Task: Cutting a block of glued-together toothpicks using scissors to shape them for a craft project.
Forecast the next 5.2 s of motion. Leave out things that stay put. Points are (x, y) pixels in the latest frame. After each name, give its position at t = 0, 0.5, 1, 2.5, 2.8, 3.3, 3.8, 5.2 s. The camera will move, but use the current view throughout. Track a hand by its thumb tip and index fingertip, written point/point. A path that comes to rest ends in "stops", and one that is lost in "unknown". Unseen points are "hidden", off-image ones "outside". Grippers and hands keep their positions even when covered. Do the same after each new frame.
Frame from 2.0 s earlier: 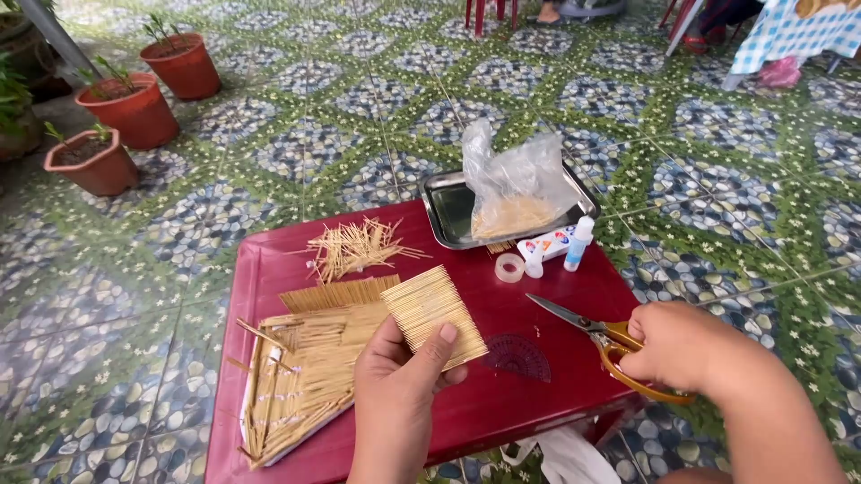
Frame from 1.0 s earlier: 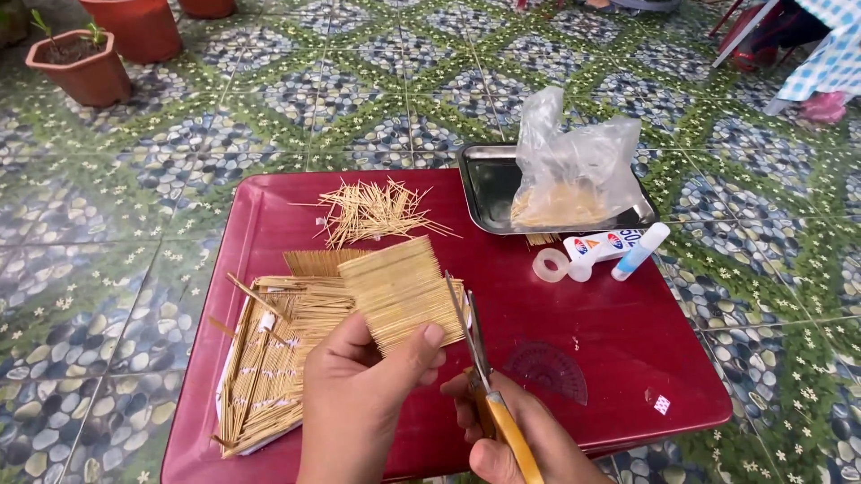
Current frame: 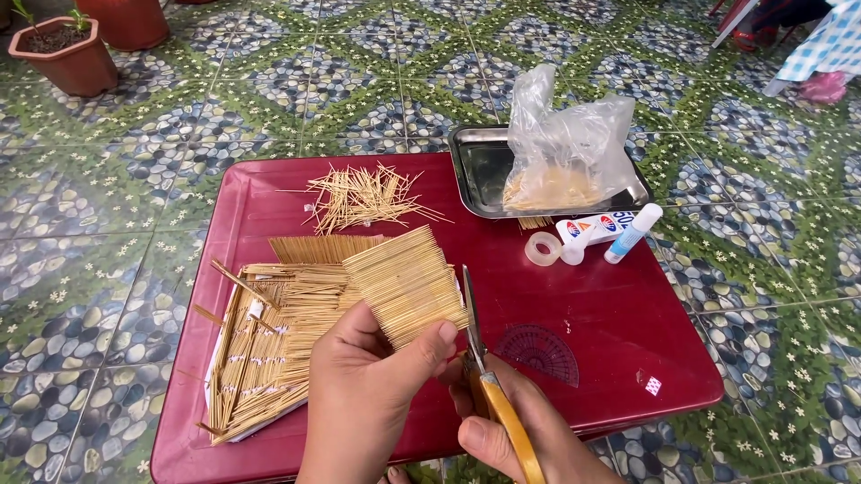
left hand: (451, 327)/(411, 348) (437, 323)/(421, 312) (441, 322)/(432, 314) (442, 329)/(431, 320) (444, 329)/(434, 320) (444, 329)/(429, 326) (451, 331)/(440, 301) (447, 334)/(436, 319)
right hand: (455, 413)/(428, 354) (456, 421)/(434, 390) (446, 421)/(413, 350) (447, 422)/(441, 386) (449, 414)/(455, 407) (450, 416)/(457, 409) (454, 420)/(456, 406) (448, 412)/(449, 411)

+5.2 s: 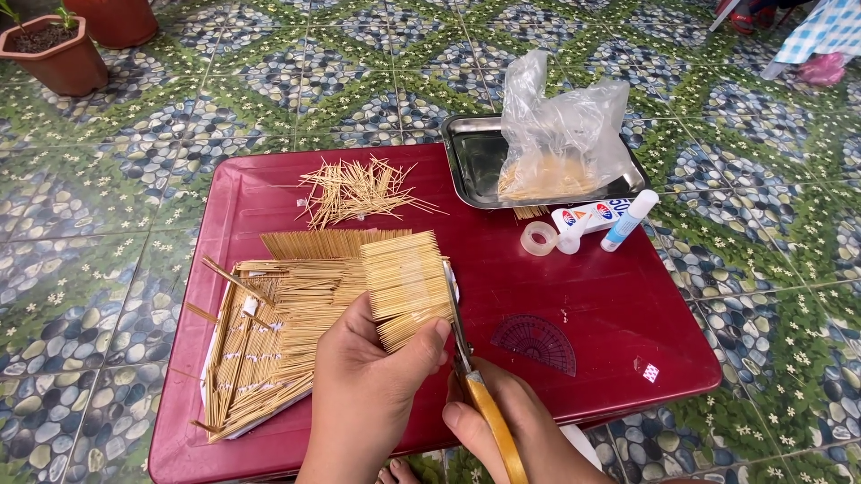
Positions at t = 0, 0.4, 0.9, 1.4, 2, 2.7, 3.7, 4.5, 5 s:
square panel of glued toothpicks: (408, 286) (405, 287) (404, 286) (398, 282) (396, 281) (394, 283) (386, 280) (411, 287) (442, 301)
yellow-handled scissors: (468, 367) (469, 368) (468, 370) (468, 369) (468, 368) (467, 370) (463, 373) (532, 334) (550, 314)
left hand: (442, 325)/(431, 311) (439, 324)/(431, 307) (438, 323)/(425, 308) (438, 321)/(422, 300) (441, 322)/(418, 290) (436, 324)/(419, 296) (428, 320)/(413, 303) (452, 333)/(431, 303) (474, 343)/(461, 326)
right hand: (445, 403)/(446, 402) (446, 403)/(452, 409) (447, 401)/(462, 416) (445, 396)/(451, 414) (450, 398)/(465, 413) (449, 403)/(466, 417) (448, 401)/(473, 424) (476, 371)/(478, 357) (492, 349)/(499, 350)

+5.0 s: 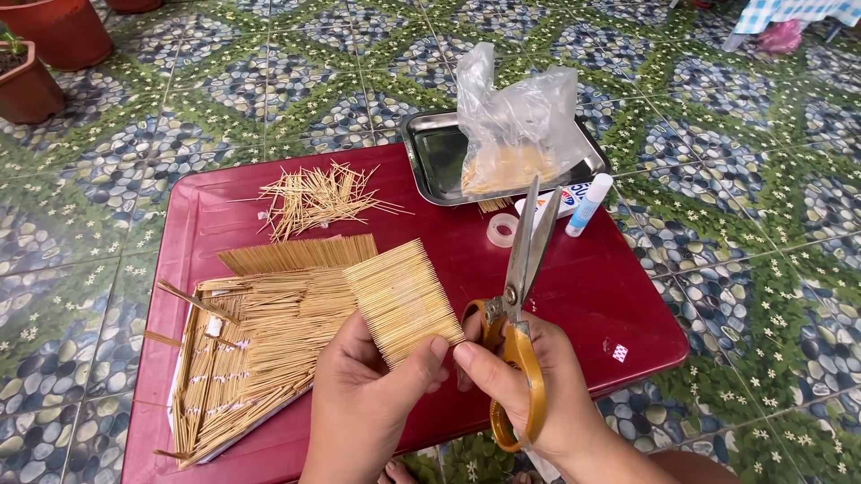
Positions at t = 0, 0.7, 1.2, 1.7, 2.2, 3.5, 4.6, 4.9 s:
square panel of glued toothpicks: (405, 304) (404, 318) (400, 332) (380, 337) (371, 336) (345, 303) (349, 295) (350, 296)
yellow-handled scissors: (513, 307) (498, 318) (485, 323) (481, 322) (455, 336) (448, 346) (447, 353) (448, 355)
left hand: (439, 343)/(426, 327) (428, 332)/(423, 337) (414, 318)/(403, 332) (380, 302)/(376, 315) (356, 297)/(356, 285) (356, 303)/(335, 265) (391, 319)/(352, 264) (397, 322)/(354, 265)
right hand: (458, 347)/(466, 347) (453, 348)/(457, 353) (443, 357)/(452, 368) (447, 351)/(452, 358) (429, 374)/(443, 387) (428, 386)/(436, 388) (426, 403)/(436, 395) (428, 402)/(438, 394)

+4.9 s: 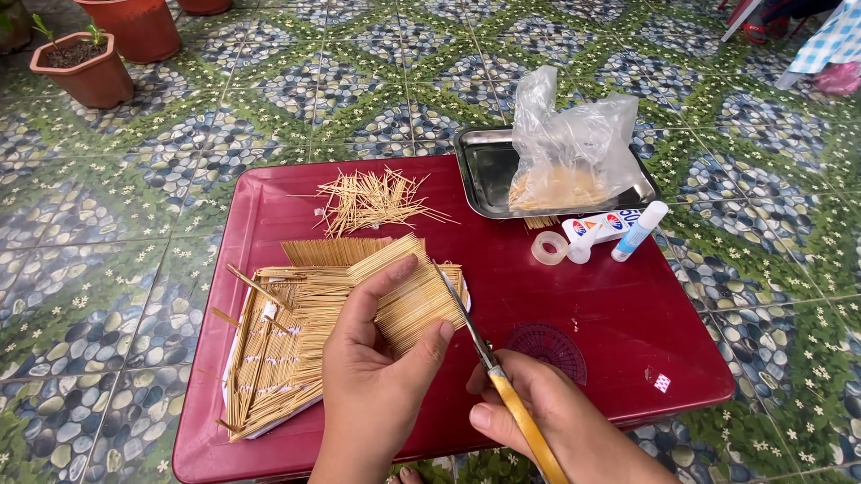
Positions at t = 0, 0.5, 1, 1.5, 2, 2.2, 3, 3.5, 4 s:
right hand: (468, 407)/(476, 401) (465, 406)/(485, 407) (470, 401)/(502, 414) (476, 397)/(504, 418) (478, 396)/(507, 417) (478, 396)/(505, 420) (480, 394)/(509, 423) (475, 399)/(501, 424) (478, 396)/(510, 417)

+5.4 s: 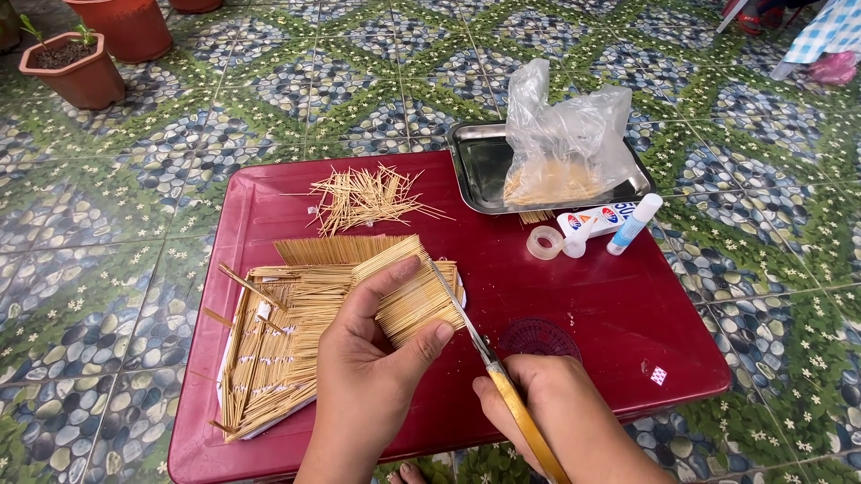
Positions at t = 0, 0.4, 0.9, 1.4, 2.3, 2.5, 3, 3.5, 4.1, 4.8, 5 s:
square panel of glued toothpicks: (408, 293) (408, 293) (411, 294) (455, 316) (465, 322) (465, 324) (486, 337) (499, 308) (495, 313) (491, 318) (490, 319)
yellow-handled scissors: (488, 359) (488, 359) (508, 348) (543, 313) (544, 317) (543, 316) (545, 319) (573, 298) (565, 303) (555, 309) (557, 306)
left hand: (448, 327)/(415, 266) (447, 325)/(414, 266) (451, 329)/(419, 266) (489, 354)/(468, 288) (483, 344)/(463, 280) (487, 346)/(468, 282) (500, 363)/(475, 275) (508, 346)/(512, 338) (497, 341)/(504, 334) (500, 348)/(502, 333) (502, 349)/(508, 335)
right hand: (476, 386)/(512, 416) (474, 380)/(499, 419) (483, 380)/(497, 398) (502, 348)/(505, 357) (501, 347)/(507, 357) (502, 345)/(504, 358) (506, 349)/(508, 364) (519, 329)/(515, 342) (510, 332)/(499, 308) (508, 338)/(494, 319) (513, 338)/(493, 314)

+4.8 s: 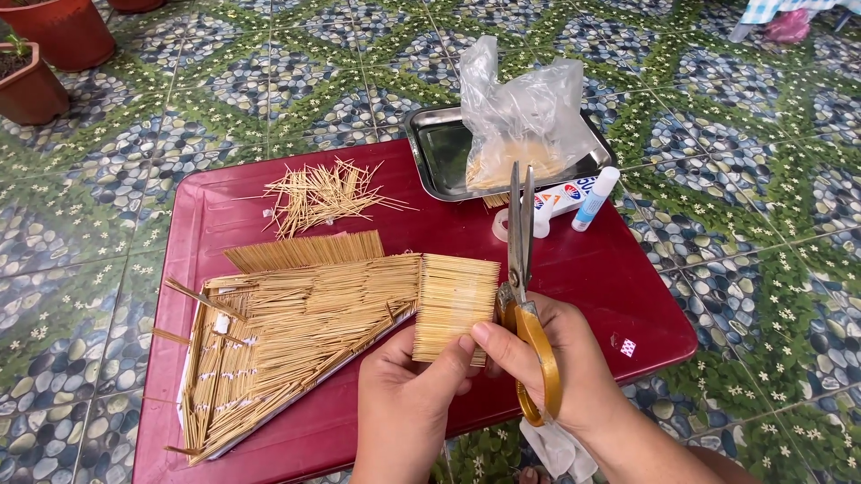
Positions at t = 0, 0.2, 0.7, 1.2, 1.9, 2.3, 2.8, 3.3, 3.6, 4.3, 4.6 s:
square panel of glued toothpicks: (456, 309) (455, 311) (442, 329) (390, 303) (412, 310) (415, 312) (416, 311) (405, 329) (402, 334) stops
yellow-handled scissors: (518, 294) (520, 292) (499, 302) (468, 327) (466, 330) (466, 329) (468, 330) (459, 338) stops
left hand: (468, 339)/(470, 323) (470, 340)/(476, 325) (452, 349)/(448, 300) (407, 322)/(388, 272) (428, 327)/(405, 277) (429, 329)/(410, 281) (431, 328)/(413, 279) (406, 313)/(397, 277) stops
right hand: (473, 329)/(459, 310) (477, 328)/(458, 306) (466, 344)/(485, 360) (443, 370)/(426, 353) (440, 366)/(421, 353) (436, 356)/(429, 356) (438, 355)/(443, 371) (431, 366)/(442, 382) (426, 372)/(434, 381) (436, 372)/(460, 395) (446, 373)/(464, 394)

